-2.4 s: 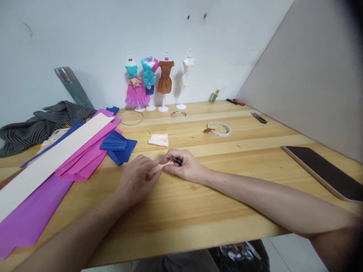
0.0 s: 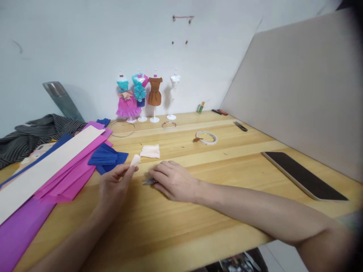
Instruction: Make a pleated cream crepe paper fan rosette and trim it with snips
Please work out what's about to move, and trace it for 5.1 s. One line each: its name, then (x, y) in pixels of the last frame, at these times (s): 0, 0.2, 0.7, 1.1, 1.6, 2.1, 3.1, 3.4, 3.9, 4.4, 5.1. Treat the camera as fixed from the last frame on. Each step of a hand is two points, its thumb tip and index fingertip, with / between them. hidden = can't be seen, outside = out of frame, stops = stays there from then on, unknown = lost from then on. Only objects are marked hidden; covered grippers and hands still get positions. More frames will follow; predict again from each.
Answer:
blue thread snips: (151, 181) (160, 179) stops
white tape roll: (206, 138) (206, 138) (201, 140) (197, 141) (196, 142) (195, 142) (193, 141) (180, 134) (161, 169) (157, 168) (156, 171)
small brown crepe paper piece: (197, 140) (197, 140) (197, 140) (197, 140) (185, 140) (189, 130) (170, 146) stops
left hand: (135, 167)/(137, 168) (136, 167)/(137, 168) (139, 168)/(139, 169) (139, 169)/(139, 171) (141, 170)/(142, 172) (142, 171)/(142, 173) (141, 171)/(142, 173) (139, 171)/(141, 172) (137, 170)/(142, 173) (136, 172)/(141, 171) (138, 172)/(144, 172)
right hand: (154, 184)/(151, 177) (180, 141)/(175, 140) (197, 140)/(194, 140) (192, 137)/(188, 134) (186, 142)/(187, 142) (186, 134)/(192, 137) (196, 148)/(198, 145) (190, 142)/(191, 141) (178, 173)/(176, 174) (172, 172)/(172, 174) (170, 176)/(170, 177)

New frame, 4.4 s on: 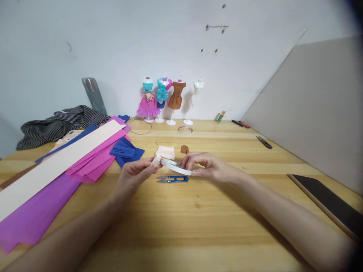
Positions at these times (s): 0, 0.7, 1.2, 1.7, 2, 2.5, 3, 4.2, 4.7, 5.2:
pleated cream crepe paper piece: (157, 159) (158, 162) (153, 158) (149, 156) (147, 154) (144, 152) (153, 160) (158, 166) (155, 163) (151, 157)
left hand: (157, 166)/(161, 167) (158, 167)/(163, 169) (155, 164)/(156, 167) (151, 162)/(152, 164) (149, 160)/(150, 161) (146, 157)/(147, 159) (154, 165)/(155, 169) (159, 171)/(160, 175) (157, 167)/(157, 170) (153, 163)/(154, 165)
right hand: (190, 173)/(189, 176) (188, 177)/(186, 178) (187, 170)/(187, 172) (189, 167)/(185, 168) (189, 165)/(186, 167) (182, 176)/(179, 177) (189, 184)/(183, 181) (172, 186)/(172, 181) (179, 176)/(179, 178) (181, 173)/(180, 175)

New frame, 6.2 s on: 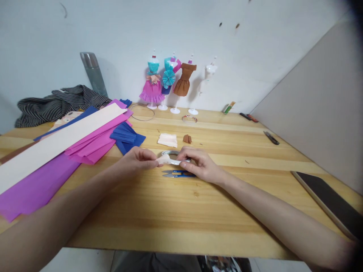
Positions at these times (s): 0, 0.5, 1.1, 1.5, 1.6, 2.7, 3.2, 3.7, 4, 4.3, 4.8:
pleated cream crepe paper piece: (162, 159) (166, 163) (146, 138) (148, 140) (151, 141) (160, 146) (161, 149) (160, 148) (151, 141) (156, 147) (151, 142)
blue thread snips: (179, 174) (179, 174) (175, 170) (177, 171) (177, 168) (183, 162) (184, 162) (178, 168) (172, 170) stops
white tape roll: (175, 158) (181, 164) (163, 139) (165, 141) (167, 141) (175, 146) (176, 147) (175, 146) (162, 140) (170, 145) (176, 144)
left hand: (162, 163)/(164, 167) (166, 171)/(168, 173) (147, 143)/(146, 146) (150, 145)/(150, 148) (152, 147)/(153, 151) (161, 153)/(164, 154) (162, 154)/(166, 155) (162, 153)/(165, 154) (152, 146)/(155, 148) (155, 153)/(158, 155) (150, 148)/(152, 151)
right hand: (180, 163)/(179, 165) (189, 159)/(183, 158) (182, 171)/(181, 171) (180, 175)/(177, 170) (181, 175)/(180, 169) (178, 154)/(173, 166) (179, 154)/(176, 166) (174, 157)/(170, 169) (170, 171)/(169, 171) (187, 152)/(180, 136) (188, 149)/(186, 151)

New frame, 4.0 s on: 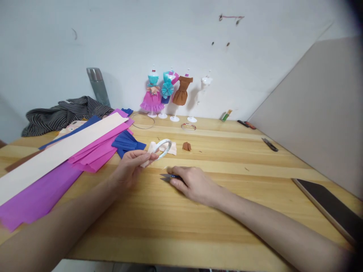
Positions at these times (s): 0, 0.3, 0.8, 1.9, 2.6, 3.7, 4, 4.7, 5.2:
pleated cream crepe paper piece: (151, 149) (157, 155) (152, 150) (150, 149) (166, 166) (166, 162) (159, 159) (166, 167) (168, 169)
white tape roll: (162, 149) (169, 153) (175, 152) (204, 143) stops
left hand: (153, 154)/(155, 156) (156, 161)/(158, 163) (151, 156)/(153, 159) (151, 154)/(152, 158) (166, 171)/(169, 175) (166, 166)/(167, 168) (160, 163)/(160, 166) (167, 172)/(169, 178) (167, 172)/(168, 177)
right hand: (170, 178)/(170, 179) (186, 160)/(179, 144) (188, 157)/(186, 159) (202, 146)/(201, 148) (174, 171)/(171, 177) (176, 170)/(176, 175) (177, 169)/(180, 174) (173, 174)/(175, 176) (176, 173)/(174, 173)

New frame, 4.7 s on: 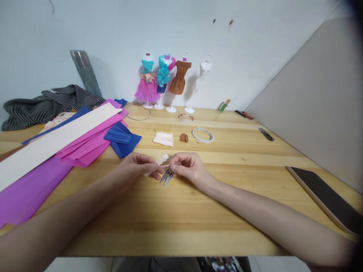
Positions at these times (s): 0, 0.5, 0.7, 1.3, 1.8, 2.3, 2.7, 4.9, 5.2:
blue thread snips: (168, 175) (168, 175) (168, 175) (172, 174) (177, 163) (172, 165) stops
thin strip of white tape: (165, 166) (168, 165) (167, 163) (164, 160) (164, 162) (165, 166) (166, 169) (159, 181) (160, 179)
left hand: (162, 165)/(164, 171) (162, 165)/(164, 170) (159, 160)/(160, 166) (158, 161)/(160, 168) (157, 161)/(158, 167) (159, 165)/(162, 172) (161, 167)/(163, 173) (153, 168)/(154, 173) (152, 167)/(152, 171)
right hand: (168, 166)/(171, 169) (172, 165)/(170, 165) (180, 156)/(174, 154) (185, 172)/(176, 172) (175, 164)/(175, 168) (170, 167)/(167, 160) (170, 167)/(171, 173) (166, 180)/(165, 188) (167, 179)/(166, 185)

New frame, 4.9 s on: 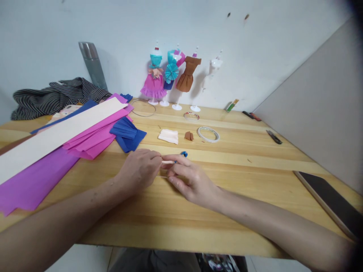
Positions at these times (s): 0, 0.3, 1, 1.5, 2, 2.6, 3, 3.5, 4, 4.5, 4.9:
pleated cream crepe paper piece: (167, 162) (166, 162) (167, 160) (162, 125) (170, 89) (173, 92) (175, 95) (181, 81) (171, 75) (183, 96) (184, 105)
blue thread snips: (181, 156) (181, 156) (181, 156) (181, 156) (181, 156) (181, 156) (181, 156) (181, 156) (177, 154) (213, 111) (204, 109)
thin strip of white tape: (164, 177) (165, 175) (167, 174) (170, 137) (184, 102) (185, 105) hidden hidden hidden hidden hidden
left hand: (158, 163)/(159, 169) (157, 162)/(156, 167) (156, 160)/(157, 167) (163, 132)/(163, 137) (174, 96)/(174, 99) (171, 103)/(178, 101) (171, 107)/(176, 101) (174, 91)/(171, 93) (173, 86)/(171, 88) (176, 105)/(177, 98) (171, 113)/(175, 111)
right hand: (172, 176)/(171, 183) (172, 175)/(171, 181) (175, 174)/(174, 181) (178, 135)/(178, 142) (192, 101)/(191, 109) (188, 107)/(188, 113) (191, 106)/(184, 114) (183, 142)/(179, 140) (183, 159)/(182, 155) (213, 120)/(205, 126) (204, 116)/(199, 125)

